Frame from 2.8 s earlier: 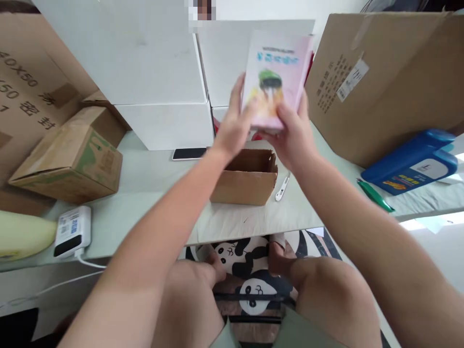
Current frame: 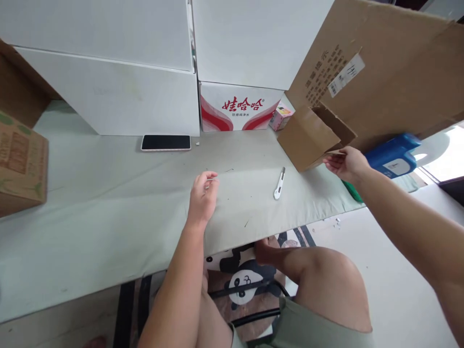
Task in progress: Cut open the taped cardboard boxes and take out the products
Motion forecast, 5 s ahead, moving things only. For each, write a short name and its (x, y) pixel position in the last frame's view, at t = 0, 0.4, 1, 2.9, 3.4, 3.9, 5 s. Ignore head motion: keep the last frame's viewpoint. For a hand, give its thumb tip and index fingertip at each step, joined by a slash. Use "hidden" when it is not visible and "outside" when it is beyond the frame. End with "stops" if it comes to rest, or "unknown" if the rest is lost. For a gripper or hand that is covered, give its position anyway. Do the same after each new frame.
open plain brown cardboard box: (313, 137) (305, 125) (286, 109) stops
coconut cardboard box with green print: (20, 164) (20, 164) (20, 164) outside (32, 163) (230, 191) (252, 197)
right hand: (338, 155)/(334, 152) (322, 135)/(317, 137) (280, 111)/(268, 125) outside (122, 184)/(96, 160) (285, 208)/(276, 180) unknown

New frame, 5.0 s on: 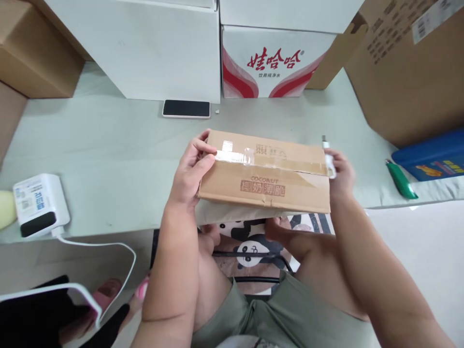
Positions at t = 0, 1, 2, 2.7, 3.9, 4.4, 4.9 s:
coconut cardboard box with green print: (267, 172) (276, 182) (274, 182) (274, 182) (275, 181) (281, 181) (275, 183)
white utility knife: hidden (335, 223) (347, 205) (361, 210) (366, 212) (357, 177) (320, 157)
left hand: (214, 158)/(212, 152) (233, 179)/(228, 157) (233, 178)/(229, 159) (232, 178)/(229, 158) (226, 181)/(221, 148) (219, 170)/(212, 147) (215, 159)/(208, 179)

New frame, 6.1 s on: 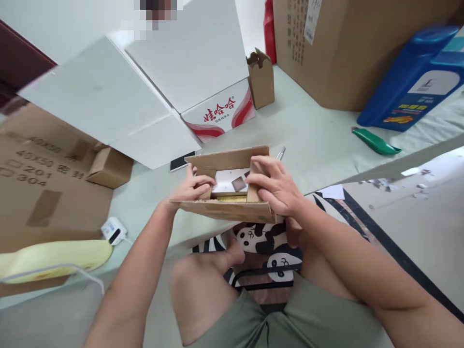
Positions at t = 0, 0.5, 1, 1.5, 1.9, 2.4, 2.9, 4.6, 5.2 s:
coconut cardboard box with green print: (226, 186) (226, 185) (235, 192) (226, 194) (224, 190) (229, 198) (215, 177) (210, 167) (210, 167)
white product box with brown squares: (232, 181) (232, 181) (232, 181) (232, 181) (230, 184) (204, 168) hidden (185, 48) hidden
left hand: (208, 184)/(205, 181) (185, 180)/(179, 166) (209, 196)/(209, 196) (210, 218)/(216, 191) (211, 205)/(215, 175) (180, 178)/(171, 154) unknown
right hand: (258, 189)/(241, 181) (278, 190)/(267, 171) (254, 208)/(262, 178) (254, 227)/(266, 190) (252, 224)/(259, 187) (248, 212)/(258, 179) (225, 170)/(230, 142) (229, 66)/(210, 68) unknown

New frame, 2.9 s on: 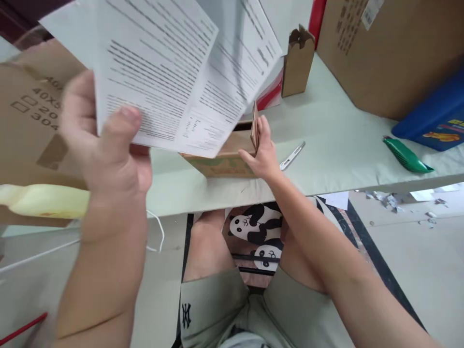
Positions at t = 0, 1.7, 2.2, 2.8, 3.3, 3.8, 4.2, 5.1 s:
coconut cardboard box with green print: (228, 157) (226, 146) (226, 146) (226, 146) (226, 146) (211, 149) (204, 156) (202, 163)
white product box with brown squares: hidden outside hidden hidden (240, 98) stops
yellow product box: (258, 177) (258, 177) (258, 177) (258, 177) (258, 177) (258, 177) (258, 177) (233, 163)
right hand: (242, 151)/(254, 122) (284, 25)/(258, 26) unknown

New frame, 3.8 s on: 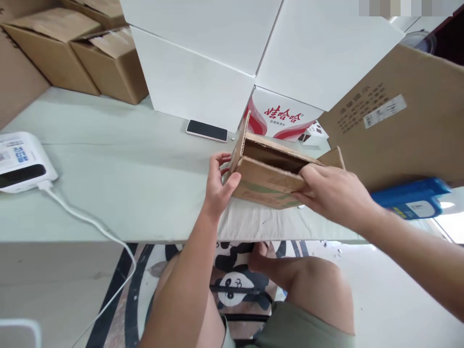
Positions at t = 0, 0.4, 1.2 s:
coconut cardboard box with green print: (279, 172) (288, 182) (293, 193)
left hand: (239, 174)/(228, 157) (243, 187)/(234, 146) (249, 205)/(245, 153)
right hand: (294, 188)/(300, 187) (286, 234)/(271, 207) (293, 198)/(276, 173)

